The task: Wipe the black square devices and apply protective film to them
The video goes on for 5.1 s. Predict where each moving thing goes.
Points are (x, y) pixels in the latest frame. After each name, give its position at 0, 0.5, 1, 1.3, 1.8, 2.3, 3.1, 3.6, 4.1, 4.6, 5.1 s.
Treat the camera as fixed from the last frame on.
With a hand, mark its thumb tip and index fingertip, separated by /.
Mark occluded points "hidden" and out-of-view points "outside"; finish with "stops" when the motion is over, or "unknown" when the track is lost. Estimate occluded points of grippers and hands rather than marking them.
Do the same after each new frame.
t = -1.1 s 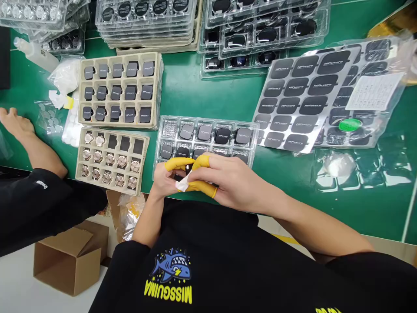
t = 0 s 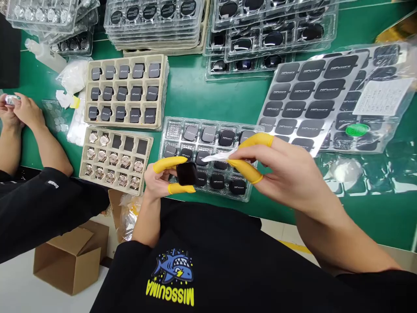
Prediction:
white wiping cloth: (218, 156) (189, 176) (217, 173) (208, 179) (197, 179) (190, 181) (203, 179) (218, 158) (197, 160) (193, 173) (207, 160)
left hand: (192, 196)/(181, 159) (188, 171)/(186, 153) (196, 198)/(187, 159) (199, 201)/(192, 162) (199, 200)/(193, 164) (200, 202)/(199, 168) (199, 201)/(194, 163) (193, 197)/(186, 162) (195, 197)/(187, 163) (198, 202)/(189, 162) (196, 199)/(184, 162)
right hand: (234, 160)/(227, 162) (205, 179)/(195, 179) (236, 173)/(227, 177) (219, 184)/(209, 185) (208, 187)/(193, 187) (200, 189)/(187, 189) (209, 184)/(197, 186) (218, 159)/(212, 161) (205, 163)/(197, 166) (199, 179)/(190, 181) (210, 164)/(204, 166)

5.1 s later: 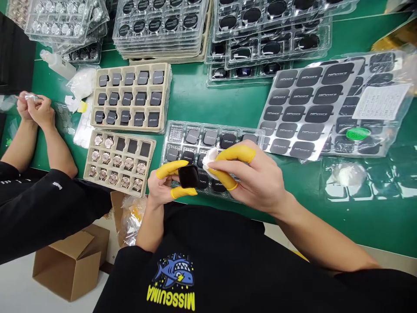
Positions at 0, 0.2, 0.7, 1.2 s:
white wiping cloth: (210, 161) (214, 164) (199, 182) (210, 158)
right hand: (213, 165)/(207, 167) (215, 168)/(208, 171) (206, 190)/(196, 192) (212, 163)/(204, 164)

